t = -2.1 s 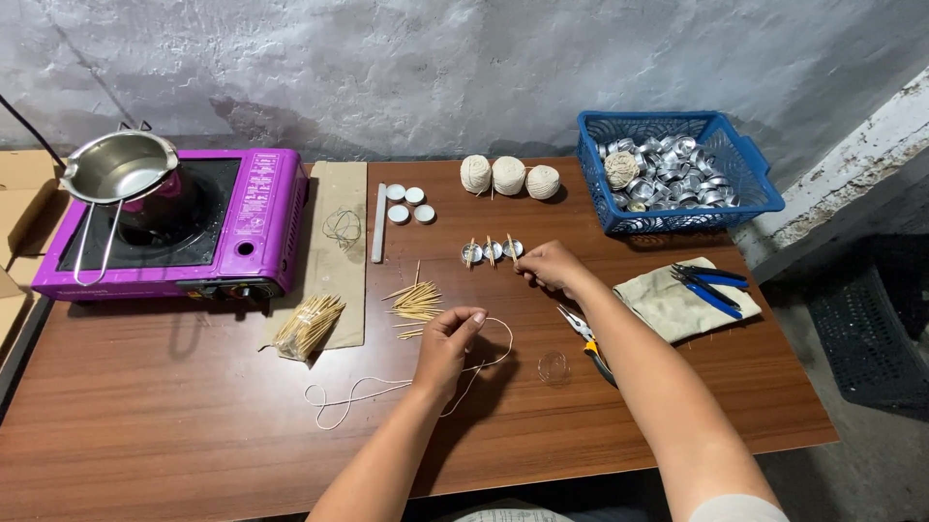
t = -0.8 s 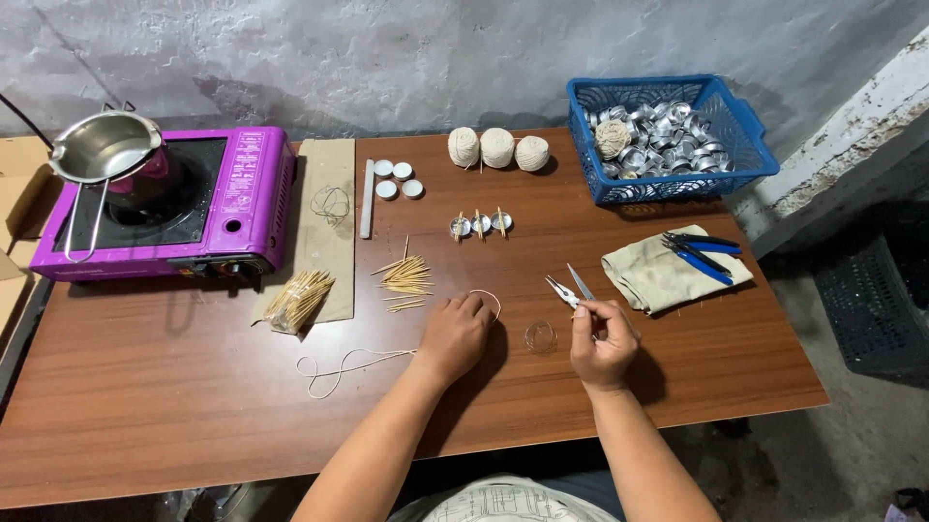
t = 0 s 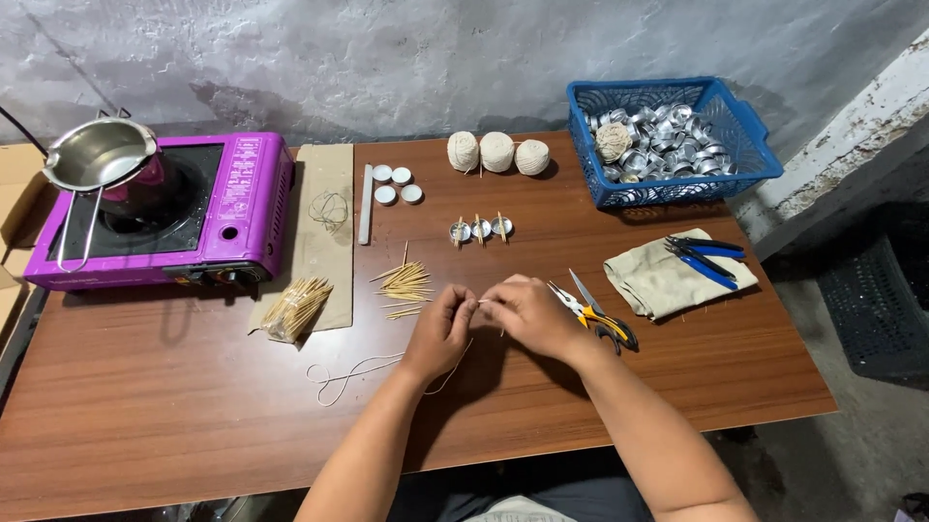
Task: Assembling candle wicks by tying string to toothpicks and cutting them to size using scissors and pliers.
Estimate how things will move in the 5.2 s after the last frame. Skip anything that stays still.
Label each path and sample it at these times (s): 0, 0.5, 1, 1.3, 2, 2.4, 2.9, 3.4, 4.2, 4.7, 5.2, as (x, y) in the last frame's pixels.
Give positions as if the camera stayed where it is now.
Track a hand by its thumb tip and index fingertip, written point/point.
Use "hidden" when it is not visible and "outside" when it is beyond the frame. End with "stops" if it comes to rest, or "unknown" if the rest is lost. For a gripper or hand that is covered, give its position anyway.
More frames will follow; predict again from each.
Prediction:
length of white wick string: (389, 360) (420, 362) (400, 357) (397, 357) (395, 359) (393, 359) (419, 351) stops
pair of wooden toothpicks: hidden hidden hidden hidden hidden hidden hidden hidden (403, 261) (397, 273) (421, 256)
left hand: (470, 302)/(476, 304) (478, 309)/(482, 302) (497, 321)/(499, 310) (494, 317)/(496, 308) (483, 306)/(487, 304) (497, 314)/(498, 309) (390, 288)/(392, 281) (385, 283)/(384, 282) (395, 274)/(395, 267) (387, 286)/(390, 280) (426, 273)/(427, 267)
right hand: (485, 306)/(482, 306) (528, 280)/(527, 285) (503, 297)/(504, 300) (496, 305)/(495, 308) (523, 286)/(517, 292) (502, 308)/(499, 308) (506, 303)/(501, 302) (504, 305)/(500, 304) (505, 306)/(500, 305) (510, 298)/(507, 299) (516, 296)/(516, 294)

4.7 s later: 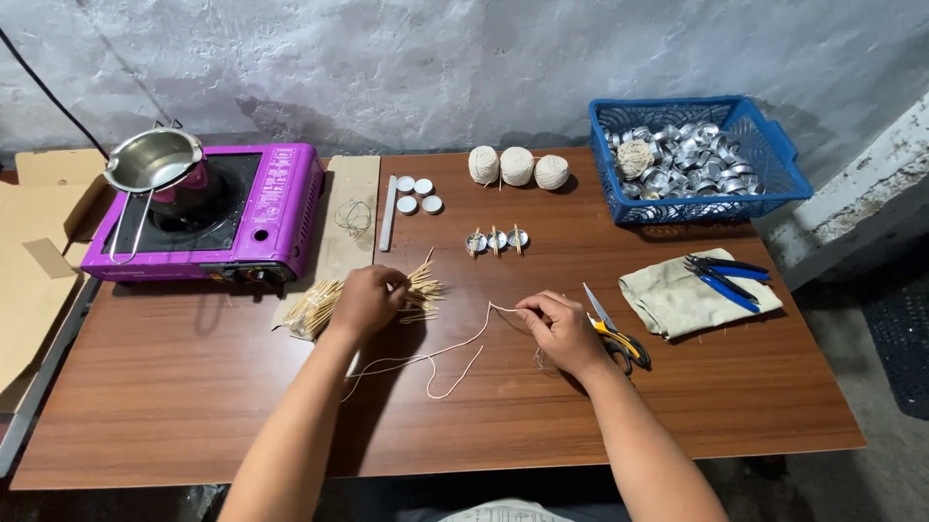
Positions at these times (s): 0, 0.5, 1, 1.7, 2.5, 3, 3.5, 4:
length of white wick string: (430, 357) (431, 353) (411, 359) stops
pair of wooden toothpicks: (414, 278) (436, 263) (510, 305) (507, 325) (500, 323) (492, 326) (501, 316) (506, 323)
left hand: (404, 290)/(407, 285) (440, 279)/(441, 274) (510, 323)/(508, 316) (512, 338)/(513, 333) (502, 324)/(505, 316) (489, 311)/(492, 308) (499, 321)/(505, 311) (504, 330)/(508, 324)
right hand: (520, 308)/(517, 309) (527, 306)/(527, 305) (526, 302)/(523, 283) (509, 324)/(501, 318) (510, 325)/(498, 322) (509, 322)/(502, 315) (513, 311)/(510, 304) (516, 313)/(510, 312)

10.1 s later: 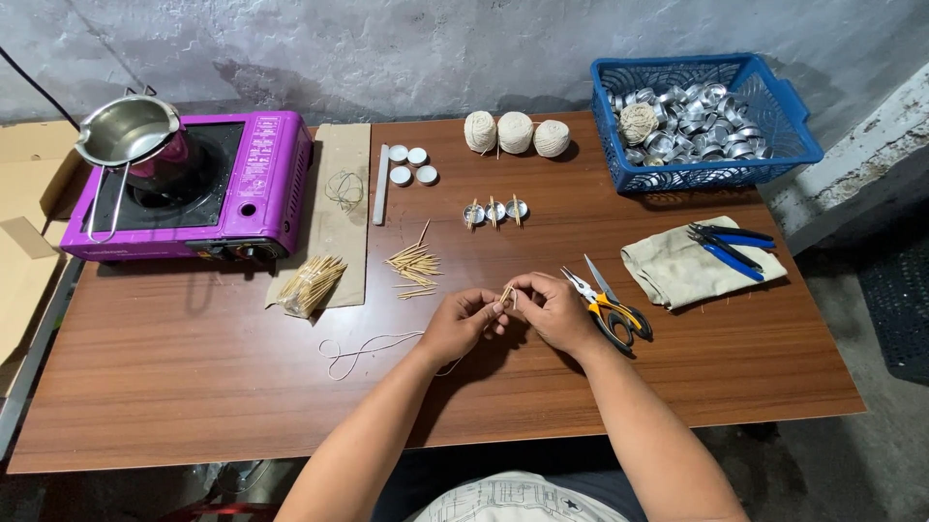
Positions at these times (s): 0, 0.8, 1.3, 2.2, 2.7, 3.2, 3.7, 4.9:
length of white wick string: (401, 338) (401, 338) (401, 338) (400, 339) (398, 341) (396, 342) (394, 342) (365, 352)
pair of wooden toothpicks: (505, 294) (501, 289) (501, 287) (496, 288) (493, 284) (490, 284) (491, 283) (474, 286)
black-handled scissors: (611, 296) (611, 296) (611, 296) (611, 296) (610, 295) (611, 303) (615, 306) (515, 353)
left hand: (503, 305)/(509, 305) (498, 298)/(503, 298) (498, 298)/(503, 299) (494, 296)/(500, 296) (491, 295)/(496, 297) (487, 293)/(492, 297) (488, 293)/(496, 296) (469, 301)/(469, 306)
right hand: (513, 293)/(506, 290) (518, 297)/(505, 296) (519, 294)/(504, 295) (515, 291)/(503, 288) (619, 316)/(614, 296) (613, 319)/(615, 309) (622, 332)/(624, 309) (537, 386)/(498, 374)

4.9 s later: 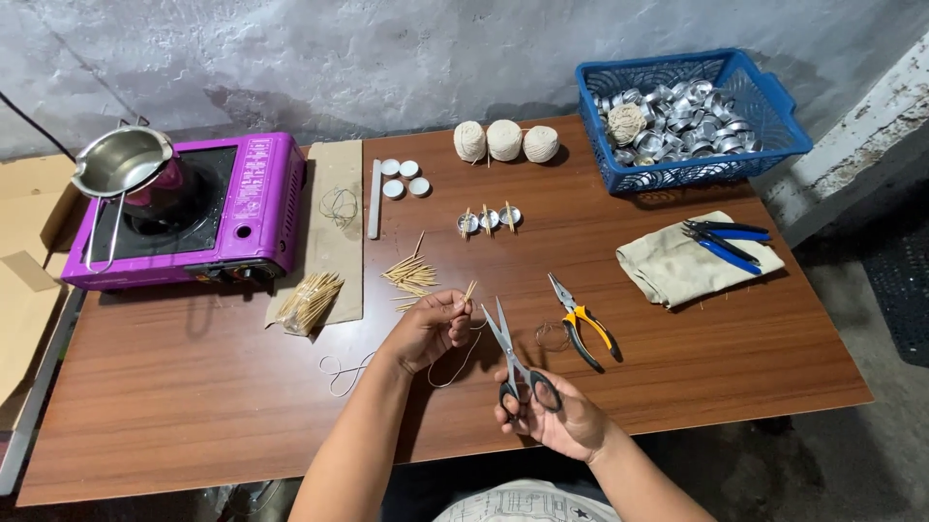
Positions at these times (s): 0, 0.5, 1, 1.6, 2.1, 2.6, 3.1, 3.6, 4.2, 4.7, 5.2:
length of white wick string: (363, 365) (364, 366) (366, 365) (365, 365) (388, 358) (390, 354) (390, 352) (384, 353) stops
pair of wooden toothpicks: (469, 293) (472, 295) (474, 296) (473, 295) (484, 296) (491, 300) (500, 307) (512, 310) (516, 315) (515, 324) (516, 328)
black-handled scissors: (512, 358) (506, 356) (508, 357) (505, 365) (643, 301) (616, 302) (624, 307) stops
left hand: (465, 309)/(465, 313) (469, 311)/(467, 316) (469, 311)/(471, 318) (469, 312)/(469, 316) (480, 304)/(486, 305) (484, 306)/(491, 307) (497, 313)/(501, 309) (494, 313)/(499, 312) (501, 318)/(507, 317) (509, 327)/(508, 321) (513, 335)/(514, 327)
right hand: (536, 389)/(497, 380) (525, 380)/(490, 374) (530, 381)/(493, 376) (514, 392)/(493, 382) (642, 332)/(655, 310) (617, 317)/(607, 296) (530, 305)/(522, 302) (537, 312)/(522, 310) (521, 311)/(515, 317) (520, 320)/(515, 325) (522, 320)/(518, 326)

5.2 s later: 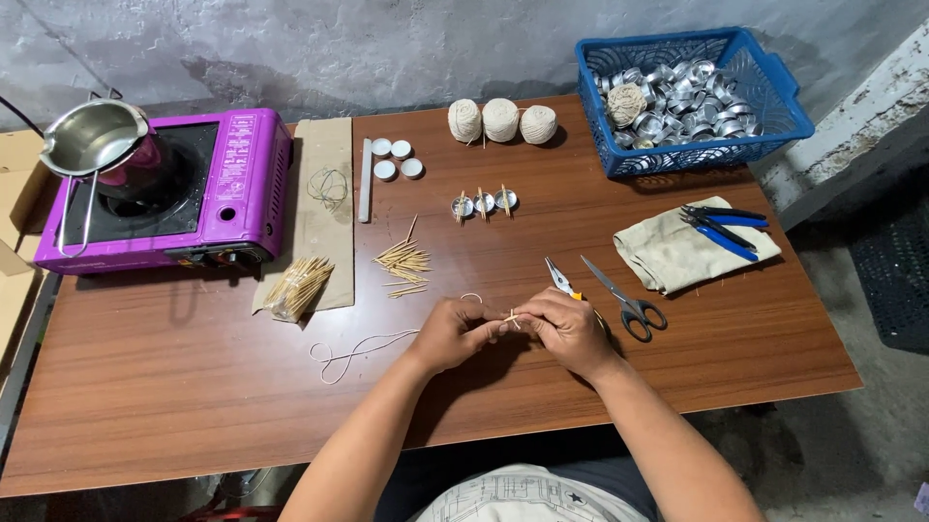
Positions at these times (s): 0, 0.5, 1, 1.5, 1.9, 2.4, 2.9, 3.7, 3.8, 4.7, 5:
pair of wooden toothpicks: (512, 318) (512, 315) (502, 295) (516, 306) (521, 307) (520, 310) (518, 310) (523, 314) (524, 315) (519, 311) (512, 310)
left hand: (509, 324)/(510, 316) (508, 318)/(508, 319) (485, 304)/(491, 299) (495, 313)/(499, 309) (497, 314)/(500, 311) (499, 319)/(506, 316) (505, 316)/(507, 314) (515, 322)/(516, 320) (516, 324)/(515, 322) (513, 321)/(514, 315) (511, 316)/(513, 313)
right hand: (519, 310)/(514, 315) (519, 309)/(514, 313) (523, 309)/(521, 287) (515, 313)/(512, 295) (512, 318)/(508, 298) (515, 316)/(514, 311) (516, 315)/(509, 313) (523, 319)/(517, 314) stops

